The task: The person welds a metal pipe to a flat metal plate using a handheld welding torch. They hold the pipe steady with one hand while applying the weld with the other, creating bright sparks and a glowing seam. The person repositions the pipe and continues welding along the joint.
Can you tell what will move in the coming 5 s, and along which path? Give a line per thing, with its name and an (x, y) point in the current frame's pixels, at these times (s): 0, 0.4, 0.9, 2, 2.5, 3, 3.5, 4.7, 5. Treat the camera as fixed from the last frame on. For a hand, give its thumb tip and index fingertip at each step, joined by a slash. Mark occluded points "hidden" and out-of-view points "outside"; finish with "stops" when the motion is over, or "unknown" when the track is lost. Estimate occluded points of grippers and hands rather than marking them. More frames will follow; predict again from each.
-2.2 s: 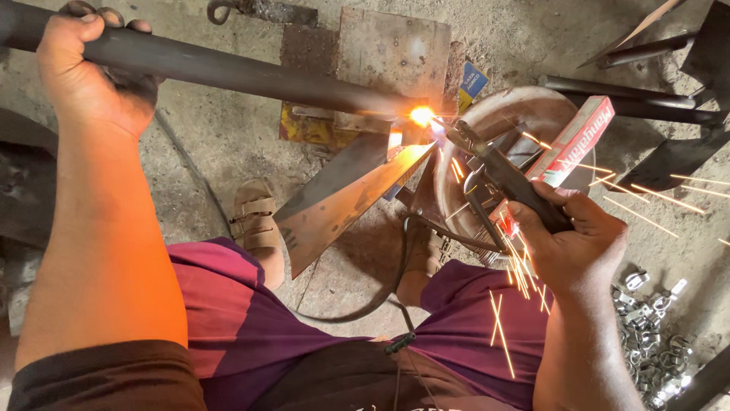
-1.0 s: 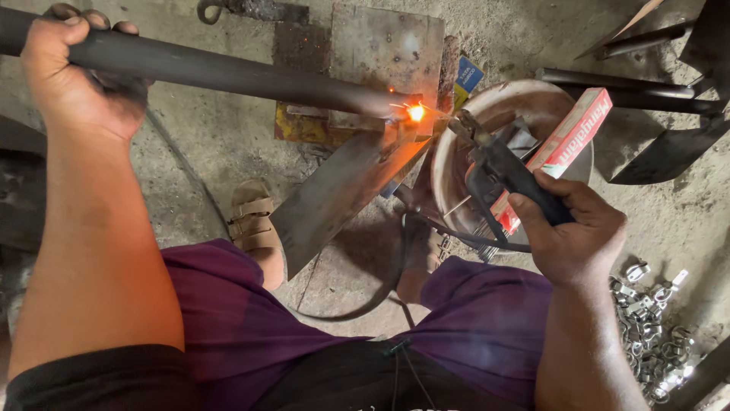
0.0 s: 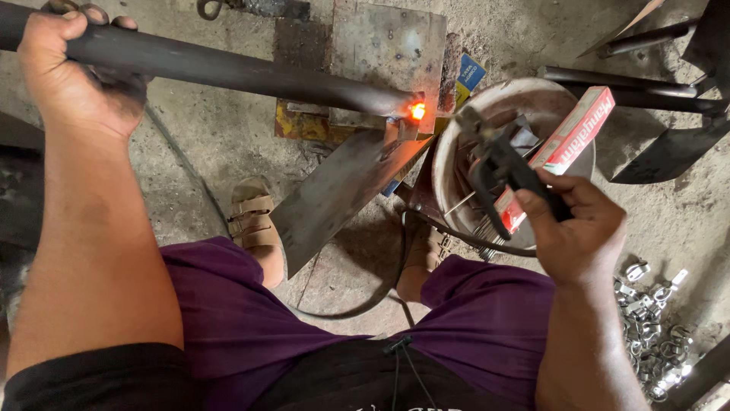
black welding electrode holder with cable: (513, 167) (498, 180) (506, 178) (533, 163) (497, 180) (506, 185) (525, 161) (503, 165) (501, 162)
left hand: (71, 21)/(69, 19) (74, 22)/(71, 22) (74, 19)/(82, 18) (82, 21)/(91, 8) (73, 3)/outside outside/(89, 6) (76, 6)/(102, 4) (98, 8)/(92, 7) (94, 6)/(89, 8)
right hand: (527, 192)/(540, 180) (520, 203)/(543, 184) (524, 199)/(546, 181) (541, 194)/(553, 171) (533, 211)/(551, 184) (532, 211)/(553, 182) (554, 187)/(562, 170) (530, 190)/(540, 175) (528, 190)/(540, 174)

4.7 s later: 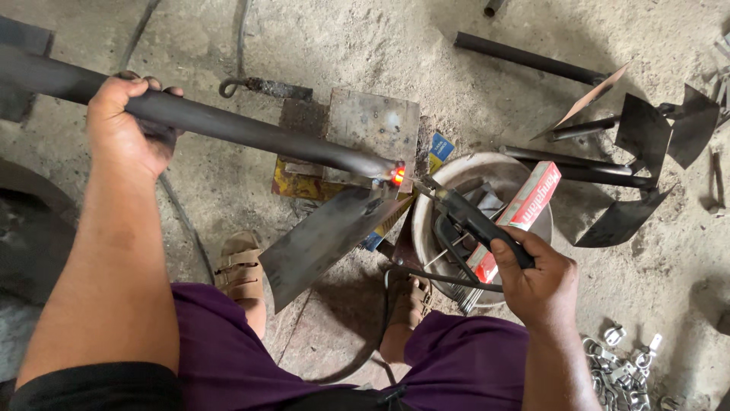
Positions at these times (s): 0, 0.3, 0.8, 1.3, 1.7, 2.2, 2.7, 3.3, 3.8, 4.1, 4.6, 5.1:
black welding electrode holder with cable: (471, 220) (470, 218) (470, 218) (472, 220) (471, 220) (470, 220) (469, 219) (469, 219) (470, 218) (472, 217) (473, 218) (467, 236)
right hand: (495, 241)/(503, 229) (494, 241)/(503, 229) (492, 239)/(502, 228) (492, 241)/(501, 228) (491, 242)/(501, 230) (490, 241)/(500, 229) (490, 241)/(499, 229) (490, 240)/(499, 228) (524, 227)/(518, 223) (502, 243)/(507, 228) (497, 239)/(503, 228) (497, 252)/(502, 234)

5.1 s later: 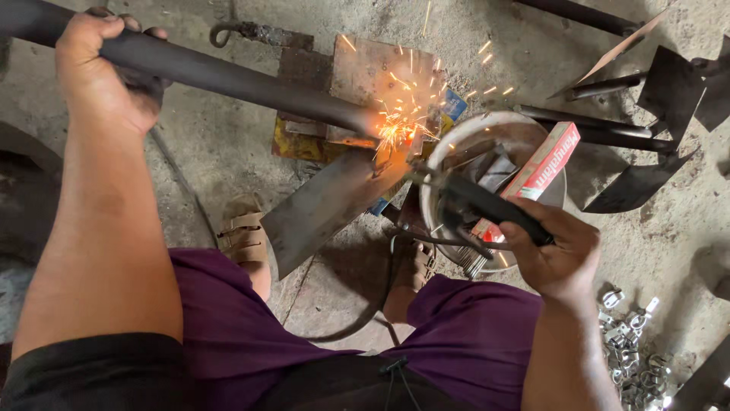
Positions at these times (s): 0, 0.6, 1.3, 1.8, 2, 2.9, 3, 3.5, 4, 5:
black metal pipe with flat plate blade (hoe): (283, 96) (283, 97) (283, 98) (283, 96) (283, 95) (321, 117) (349, 131) (589, 105) (672, 139) (626, 184)
black welding electrode holder with cable: (479, 201) (481, 184) (507, 175) (490, 179) (489, 183) outside outside outside outside (566, 293)
left hand: (107, 23)/(106, 23) (108, 23)/(106, 20) (108, 23)/(107, 19) (105, 23)/(104, 24) (105, 17)/(103, 17) (84, 6)/outside (133, 17)/(112, 4) outside (522, 66)/(487, 42) (143, 131)/(142, 120)
right hand: (510, 218)/(516, 200) (509, 208)/(516, 194) (536, 203)/(534, 189) (516, 202)/(521, 190) (514, 203)/(518, 192) (609, 220)/(581, 223) (621, 234)/(594, 235) (678, 282)/(651, 268) (666, 270)/(646, 260) (539, 229)/(522, 227)

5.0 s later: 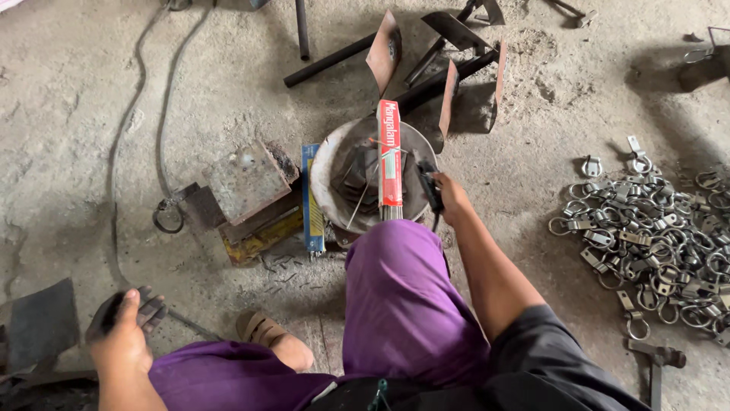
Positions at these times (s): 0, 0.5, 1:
left hand: (133, 294)/(133, 291) (159, 292)/(157, 286) (186, 272)/(182, 269)
right hand: (433, 166)/(425, 174) (430, 184)/(447, 168) (531, 95)/(541, 78)

